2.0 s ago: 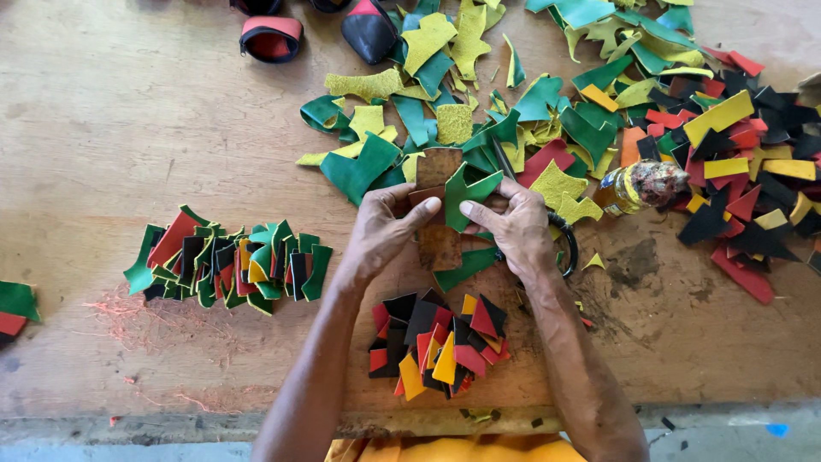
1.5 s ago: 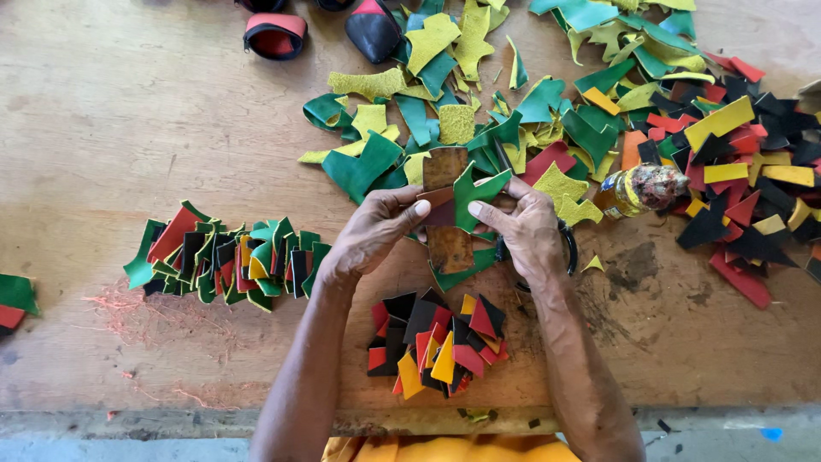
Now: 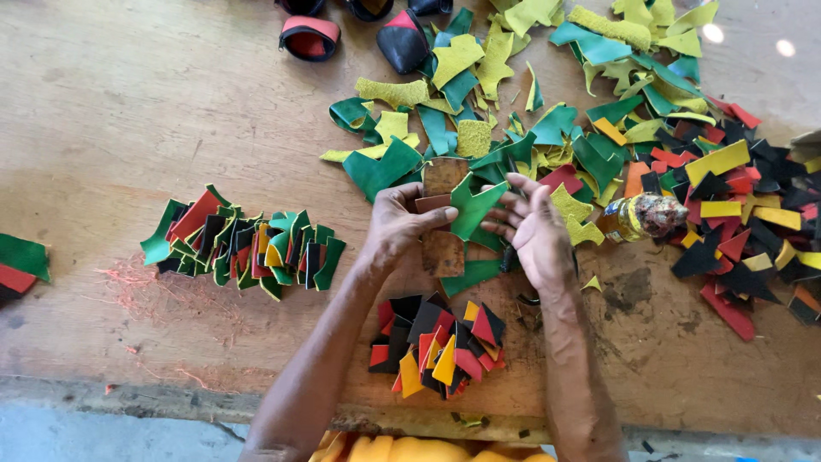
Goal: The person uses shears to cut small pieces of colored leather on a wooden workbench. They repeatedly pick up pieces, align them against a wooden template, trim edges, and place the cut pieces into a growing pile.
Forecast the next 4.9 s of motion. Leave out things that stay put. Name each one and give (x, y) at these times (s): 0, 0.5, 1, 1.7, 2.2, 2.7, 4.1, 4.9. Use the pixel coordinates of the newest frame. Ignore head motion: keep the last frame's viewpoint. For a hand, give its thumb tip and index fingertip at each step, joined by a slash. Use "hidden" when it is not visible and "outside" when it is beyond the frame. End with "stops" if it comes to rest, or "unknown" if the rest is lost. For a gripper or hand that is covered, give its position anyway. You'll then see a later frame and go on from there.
notched green leather piece: (473, 205) (474, 205) (477, 209) (505, 181) (380, 282) (342, 249) (328, 259) (328, 259)
small brown leather piece: (434, 205) (433, 205) (441, 208) (440, 211) (359, 264) hidden hidden hidden
red and black leather piece: hidden hidden hidden hidden hidden hidden (460, 235) (473, 215)
left hand: (454, 212)/(448, 199) (455, 210)/(449, 198) (462, 213)/(459, 192) (448, 214)/(421, 195) (353, 254)/(348, 257) (338, 238)/(328, 239) (453, 245)/(447, 215) (443, 213)/(440, 196)
right hand: (543, 190)/(507, 180) (553, 190)/(512, 182) (478, 220)/(483, 207) (500, 204)/(511, 185) (401, 271)/(382, 265) (342, 255)/(333, 237) (503, 217)/(478, 229) (497, 210)/(493, 201)

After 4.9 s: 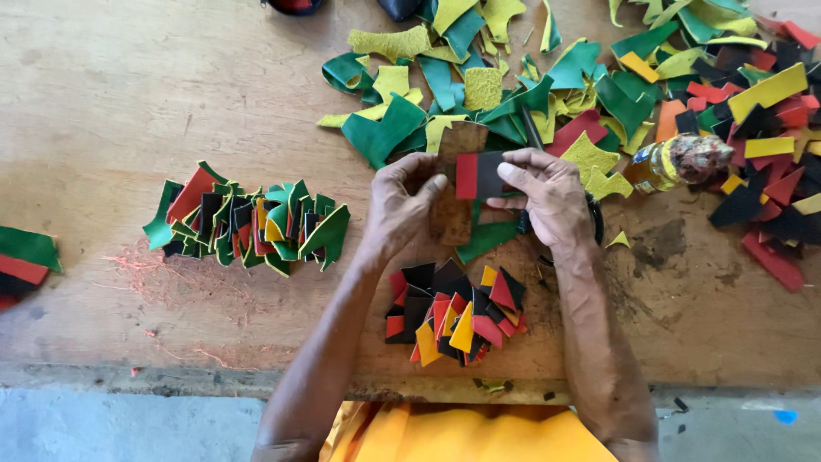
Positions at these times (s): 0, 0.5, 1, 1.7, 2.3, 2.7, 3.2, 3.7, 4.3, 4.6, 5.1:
wooden template: (457, 184) (457, 182) (465, 188) (471, 189) (470, 189) (473, 192) (472, 193) (472, 192) (484, 188) (471, 198) (476, 190)
red and black leather piece: (481, 176) (466, 184) (468, 185) (471, 184) (466, 184) (465, 187) (464, 189) (462, 188) (454, 193) (458, 203) (465, 192)
left hand: (446, 177)/(442, 158) (453, 186)/(447, 161) (449, 184)/(454, 161) (420, 152)/(454, 161) (457, 190)/(458, 164) (455, 191)/(458, 168) (461, 193)/(462, 167) (461, 191)/(458, 164) (444, 182)/(435, 154) (452, 189)/(440, 156) (455, 193)/(450, 172)
right hand: (507, 169)/(502, 159) (524, 153)/(499, 163) (483, 184)/(492, 170) (483, 183)/(494, 172) (513, 161)/(496, 160) (486, 187)/(487, 173) (485, 188)/(489, 175) (486, 186)/(488, 173) (496, 179)/(496, 168) (484, 187)/(481, 174) (494, 178)/(491, 168)

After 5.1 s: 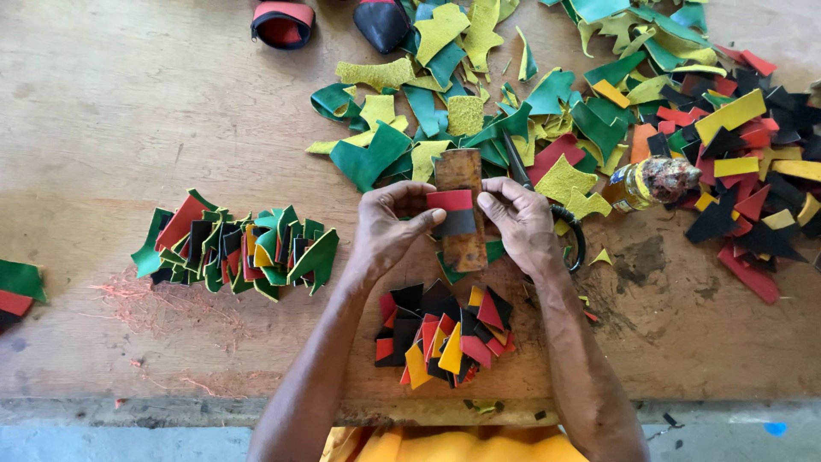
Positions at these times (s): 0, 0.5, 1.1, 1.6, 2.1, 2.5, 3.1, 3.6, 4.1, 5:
wooden template: (460, 210) (454, 212) (450, 212) (447, 212) (457, 251) (457, 251) (457, 251) (457, 251) (457, 251) (453, 229)
black metal shears: (536, 207) (536, 207) (536, 207) (535, 207) (546, 225) (527, 257) (519, 260) (516, 259) (516, 254) (527, 254)
red and black leather piece: (452, 213) (447, 206) (440, 205) (439, 205) (424, 201) (456, 180) (486, 159) (485, 160) (484, 158) (499, 179)
left hand: (442, 214)/(437, 194) (437, 208)/(432, 191) (434, 204)/(428, 190) (413, 179)/(419, 187) (426, 192)/(414, 185) (462, 171)/(463, 156) (505, 171)/(496, 136) (502, 172)/(493, 139) (502, 171)/(494, 139) (518, 190)/(512, 160)
right hand: (479, 199)/(475, 190) (488, 193)/(470, 187) (476, 206)/(466, 188) (527, 253)/(557, 222) (537, 262)/(551, 254) (502, 300)/(505, 275) (493, 298)/(502, 283) (490, 293)/(499, 288) (494, 284)/(499, 283) (501, 277)/(504, 285)

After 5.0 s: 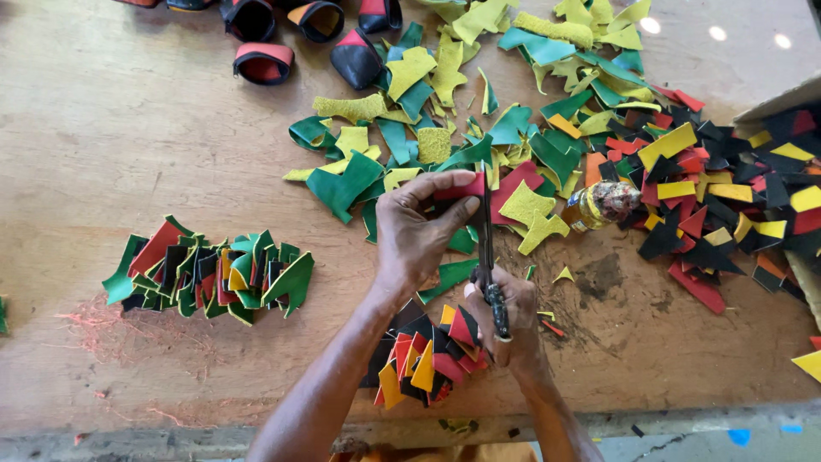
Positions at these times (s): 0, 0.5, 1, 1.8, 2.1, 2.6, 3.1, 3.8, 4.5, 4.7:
wooden template: (422, 243) (420, 233) (441, 249) (451, 226) (450, 226) (447, 233) (394, 191) (397, 194) (403, 203) (407, 202)
black metal shears: (489, 261) (525, 247) (513, 233) stops
red and black leather piece: (460, 194) (412, 224) (426, 244) (443, 221) (442, 221) (438, 227) (390, 186) (389, 191) (396, 198) (399, 198)
curved green leather piece: hidden hidden hidden hidden hidden hidden hidden (522, 153) (447, 188) (430, 201)
left hand: (478, 203)/(471, 177) (422, 225)/(394, 195) (435, 254)/(421, 241) (440, 222)/(435, 208) (440, 219)/(439, 209) (438, 226)/(431, 226) (386, 181)/(396, 167) (391, 185)/(394, 175) (398, 192)/(401, 187) (400, 192)/(403, 187)
right hand: (468, 286)/(472, 294) (515, 271)/(542, 273) (468, 258)/(475, 231) (451, 233)/(453, 211) (450, 229)/(450, 211) (449, 231)/(450, 219) (487, 185)/(495, 167) (517, 177)/(529, 166) (461, 207)/(463, 186) (441, 214)/(444, 197)

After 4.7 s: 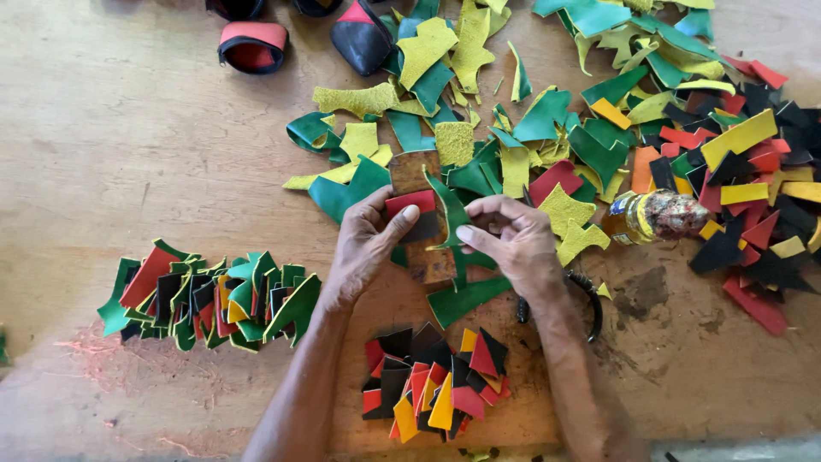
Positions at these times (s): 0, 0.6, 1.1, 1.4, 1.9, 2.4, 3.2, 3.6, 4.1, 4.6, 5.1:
wooden template: (422, 218) (425, 226) (428, 234) (428, 234) (428, 229) (422, 219) (414, 219) (391, 212) (390, 213) (394, 217) (408, 225)
red and black leather piece: (413, 214) (413, 222) (415, 227) (415, 229) (417, 226) (415, 222) (406, 218) (378, 207) (379, 211) (380, 213) (399, 220)
curved green leather piece: (450, 216) (447, 223) (449, 234) (448, 235) (448, 234) (448, 228) (439, 221) (413, 208) (414, 214) (414, 212) (436, 235)
bunch of green and yellow leather scraps: hidden (540, 143) (540, 143) (540, 143) (540, 143) (540, 143) (572, 115) (471, 169) (455, 183) (455, 183) hidden
left hand: (414, 210)/(418, 199) (432, 227)/(429, 205) (440, 234)/(432, 207) (439, 234)/(432, 210) (439, 230)/(435, 204) (438, 226)/(431, 204) (430, 222)/(423, 197) (403, 206)/(391, 181) (406, 211)/(394, 183) (405, 213)/(395, 185) (419, 234)/(412, 198)
right hand: (463, 232)/(467, 211) (456, 226)/(457, 230) (451, 223)/(458, 213) (452, 216)/(457, 215) (445, 226)/(458, 216) (532, 177)/(535, 151) (565, 140)/(568, 123) (502, 203)/(492, 161) (538, 137)/(539, 115) (476, 166)/(481, 155) (479, 188)/(481, 151)

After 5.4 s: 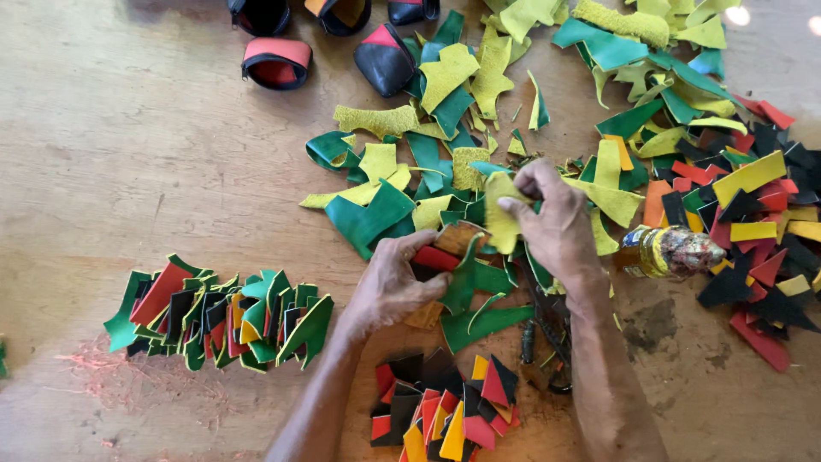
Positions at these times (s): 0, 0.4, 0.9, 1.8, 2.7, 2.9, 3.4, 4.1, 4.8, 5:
wooden template: (444, 272) (431, 247) (418, 235) (405, 239) (400, 239) (395, 237) (399, 235) (422, 235) (438, 287) (447, 303)
red and black leather piece: (434, 264) (422, 243) (405, 233) (393, 236) (387, 235) (384, 235) (386, 234) (406, 233) (430, 275) (436, 287)
curved green leather piece: (463, 280) (455, 256) (436, 235) (427, 239) (422, 240) (417, 240) (421, 237) (441, 234) (460, 306) (461, 314)
large yellow leather scrap: (448, 74) (448, 74) (442, 74) (539, 155) (459, 231) (459, 231) (459, 231) (459, 231) hidden hidden
textured yellow leather strip: (376, 121) (376, 121) (376, 121) (376, 121) (376, 121) (404, 132) (463, 272) (475, 267) hidden hidden
pointed green leather scrap: hidden hidden hidden (421, 103) (421, 103) (411, 142) (483, 206) (488, 200) stops
narrow green and yellow leather scrap: (538, 103) (538, 103) (538, 103) (538, 103) (538, 103) (538, 103) (538, 103) (535, 93) (545, 195) (481, 161)
left hand: (448, 277)/(453, 249) (438, 251)/(435, 224) (422, 236)/(419, 213) (419, 237)/(411, 209) (410, 239)/(402, 207) (409, 237)/(400, 207) (412, 237)/(404, 206) (429, 234)/(421, 216) (445, 302)/(455, 275) (446, 311)/(458, 286)
right hand: (498, 200)/(519, 186) (475, 180)/(492, 148) (421, 125)/(415, 91) (563, 194)/(565, 186) (408, 146)/(396, 108) (426, 133)/(413, 111) (482, 261)/(463, 229) (505, 129)/(521, 101) (554, 208)/(565, 198) (496, 169)/(503, 136)

